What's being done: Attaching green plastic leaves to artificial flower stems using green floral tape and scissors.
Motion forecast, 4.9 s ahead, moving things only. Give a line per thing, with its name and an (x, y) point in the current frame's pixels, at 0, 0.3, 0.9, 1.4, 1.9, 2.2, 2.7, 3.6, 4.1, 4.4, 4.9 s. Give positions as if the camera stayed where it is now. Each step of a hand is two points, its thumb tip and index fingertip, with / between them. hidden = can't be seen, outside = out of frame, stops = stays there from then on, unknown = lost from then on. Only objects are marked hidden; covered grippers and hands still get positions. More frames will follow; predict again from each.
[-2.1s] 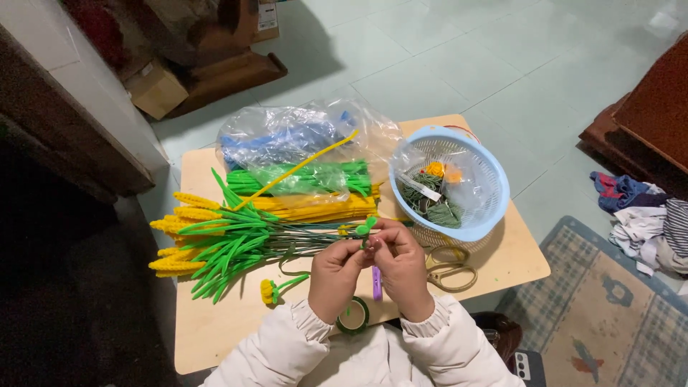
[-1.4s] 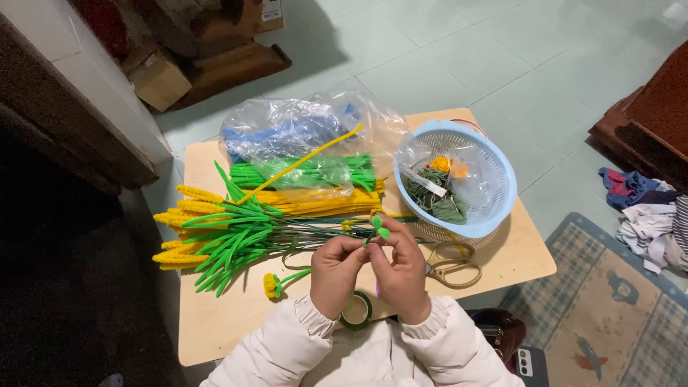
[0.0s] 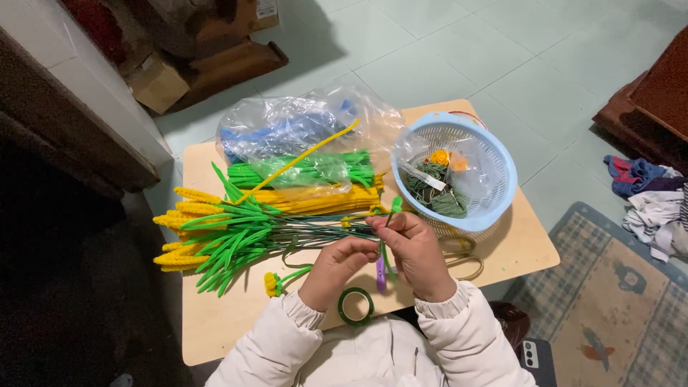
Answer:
gold-handled scissors: (456, 258) (456, 258) (456, 258) (456, 258) (456, 258) (456, 258) (456, 258) (445, 266) (442, 276) (399, 291) (394, 292)
small green leaf sprig: (396, 206) (387, 208) (396, 217) (386, 219) (369, 214) (373, 219) (376, 216) (369, 223) (372, 220) (388, 231) (398, 246)
green pipe cleaner: (385, 258) (373, 251) (372, 256) (370, 258) (351, 296) (357, 293) (345, 296) (345, 247) (350, 247) hidden hidden
left hand: (370, 254)/(377, 243) (381, 260)/(380, 254) (388, 269)/(384, 277) (383, 268)/(379, 254) (370, 256)/(369, 260) (373, 260)/(374, 267) (365, 253)/(372, 251) (341, 251)/(347, 244) (345, 253)/(353, 244) (354, 258)/(362, 259) (362, 264)/(358, 275)
right hand: (377, 230)/(384, 230) (370, 232)/(387, 234) (374, 237)/(364, 235) (366, 243)/(381, 245) (365, 257)/(361, 223) (369, 236)/(360, 239) (367, 235)/(372, 240) (467, 276)/(467, 264) (422, 294)/(428, 270) (387, 315)/(400, 300) (380, 310)/(404, 305)

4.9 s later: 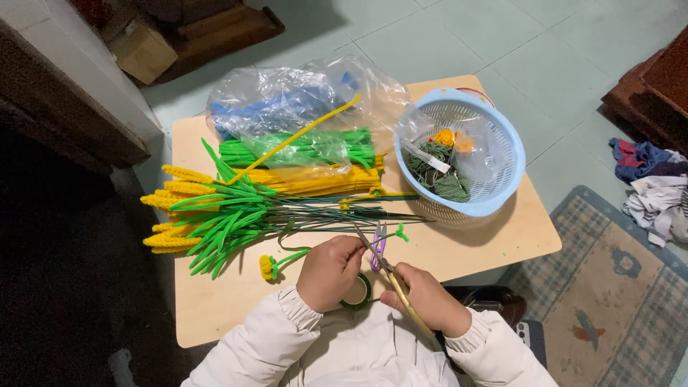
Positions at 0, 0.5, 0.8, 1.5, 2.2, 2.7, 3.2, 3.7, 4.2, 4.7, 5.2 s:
gold-handled scissors: (393, 279) (395, 281) (398, 278) (395, 276) (414, 267) (398, 247) (441, 243) stops
small green leaf sprig: (399, 232) (378, 214) (366, 229) (376, 218) (383, 225) stops
green pipe cleaner: hidden hidden hidden hidden (344, 234) (356, 257) (361, 239) (376, 253) (374, 248) (385, 253) (386, 272)
left hand: (361, 249)/(357, 261) (350, 245)/(353, 250) (351, 245)/(348, 256) (353, 248)/(357, 254) (340, 239)/(348, 234) (334, 221)/(332, 223) (299, 216)/(304, 217) (365, 257)/(366, 256) (365, 254)/(369, 246) (357, 244)/(364, 239) (361, 244)/(364, 240)
right hand: (378, 296)/(402, 290) (380, 286)/(396, 295) (386, 285)/(404, 298) (381, 283)/(403, 291) (397, 281)/(410, 268) (404, 249)/(402, 231) (365, 242)/(364, 248) (387, 253)/(397, 260) (384, 248)/(387, 248) (388, 246)/(384, 253) (371, 254)/(373, 249)

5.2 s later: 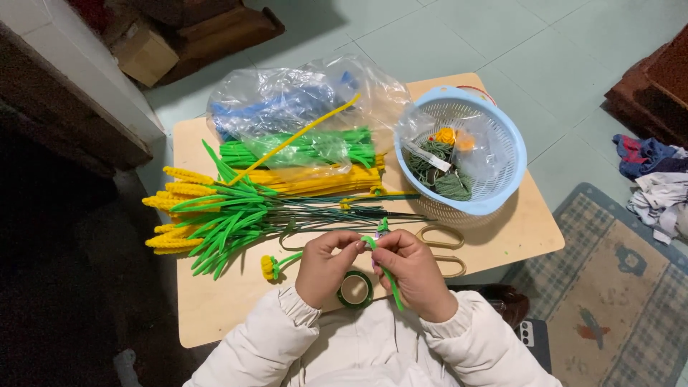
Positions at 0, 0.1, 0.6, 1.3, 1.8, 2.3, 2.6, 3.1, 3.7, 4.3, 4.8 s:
green pipe cleaner: (387, 271) (367, 246) (364, 248) (361, 248) (357, 249) (360, 246) (364, 241) (371, 282) (380, 288) (372, 290) (363, 298)
left hand: (362, 244)/(364, 239) (365, 246)/(369, 239) (357, 251)/(368, 251) (358, 241)/(359, 234) (355, 245)/(361, 240) (356, 243)/(359, 238) (363, 247)/(366, 234) (365, 252)/(355, 216) (368, 252)/(371, 256) (371, 255)/(370, 260) (366, 260)/(367, 259)
right hand: (372, 253)/(374, 248) (369, 252)/(371, 246) (375, 254)/(365, 242) (369, 251)/(363, 243) (369, 255)/(359, 245) (368, 251)/(365, 245) (371, 249)/(370, 236) (373, 242)/(365, 233) (375, 241)/(366, 243) (379, 244)/(371, 247) (371, 249)/(371, 254)

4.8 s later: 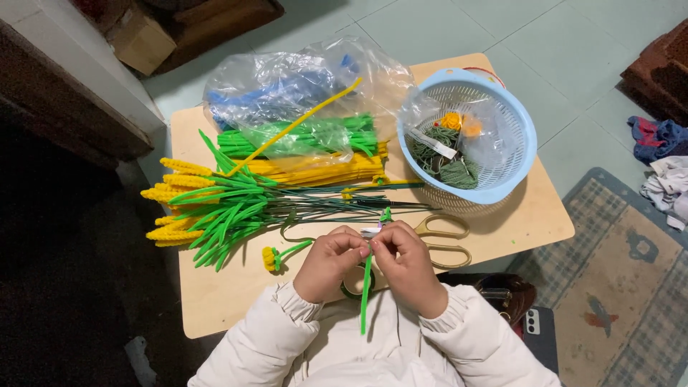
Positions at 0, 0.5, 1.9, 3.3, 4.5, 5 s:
green pipe cleaner: (365, 290) (361, 316) (371, 304) (371, 273) (369, 250) (369, 248)
left hand: (368, 251)/(370, 251) (378, 284)/(375, 285) (379, 270)/(380, 277) (368, 277)/(370, 282) (363, 253)/(367, 252) (366, 253)/(370, 251)
right hand: (374, 241)/(373, 246) (386, 274)/(380, 270) (384, 271)/(397, 271) (384, 271)/(370, 262) (383, 259)/(374, 248) (379, 245)/(383, 252)

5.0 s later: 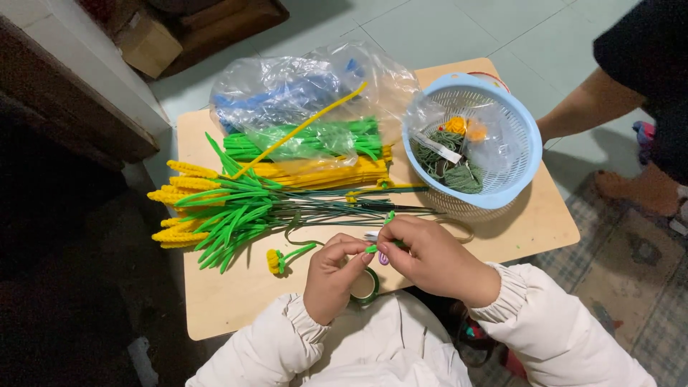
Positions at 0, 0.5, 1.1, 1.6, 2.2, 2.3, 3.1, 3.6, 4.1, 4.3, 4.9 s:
green pipe cleaner: (373, 249) (378, 246) (382, 250) (381, 259) (364, 249) (364, 249) (370, 256) (378, 252) (368, 250) (369, 254) (393, 264)
left hand: (370, 254)/(374, 252) (367, 253)/(370, 248) (368, 258)/(369, 254) (365, 250)/(364, 245) (363, 247)/(362, 243) (364, 247)/(363, 242) (362, 255)/(370, 249) (363, 251)/(363, 257) (364, 249)/(368, 252) (365, 255)/(371, 256) (366, 263)/(366, 267)
right hand: (383, 246)/(387, 253) (372, 240)/(374, 249) (371, 249)/(374, 252) (369, 251)/(376, 256) (369, 249)/(371, 252) (368, 249)/(372, 251) (372, 256)/(378, 258) (382, 252)/(372, 246) (370, 254)/(371, 248) (377, 257)/(372, 250) (380, 266)/(375, 260)

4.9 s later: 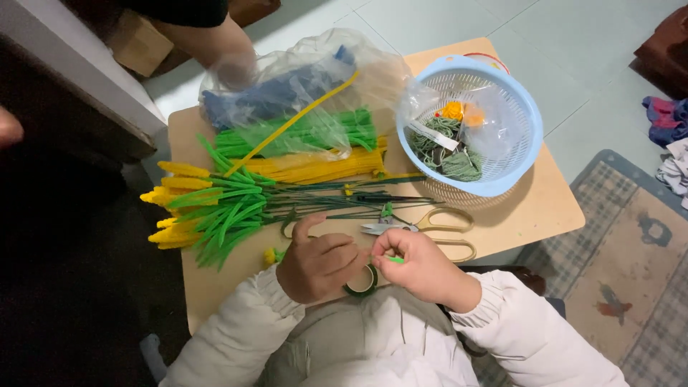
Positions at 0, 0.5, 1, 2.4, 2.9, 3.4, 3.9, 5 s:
green pipe cleaner: (391, 259) (391, 262) (366, 265) (377, 265) (367, 263) (362, 260) (387, 267) (365, 258)
left hand: (363, 260)/(363, 264) (369, 267)/(365, 270) (369, 276)/(362, 283) (361, 273)/(364, 249) (367, 272)/(359, 277) (365, 267)/(365, 268) (369, 269)/(363, 264) (359, 254)/(354, 261)
right hand: (379, 261)/(373, 255) (373, 265)/(369, 259) (375, 274)/(375, 277) (377, 265)/(373, 264) (371, 277)/(372, 280) (374, 266)/(372, 261) (373, 269)/(372, 268) (372, 256)/(372, 254)

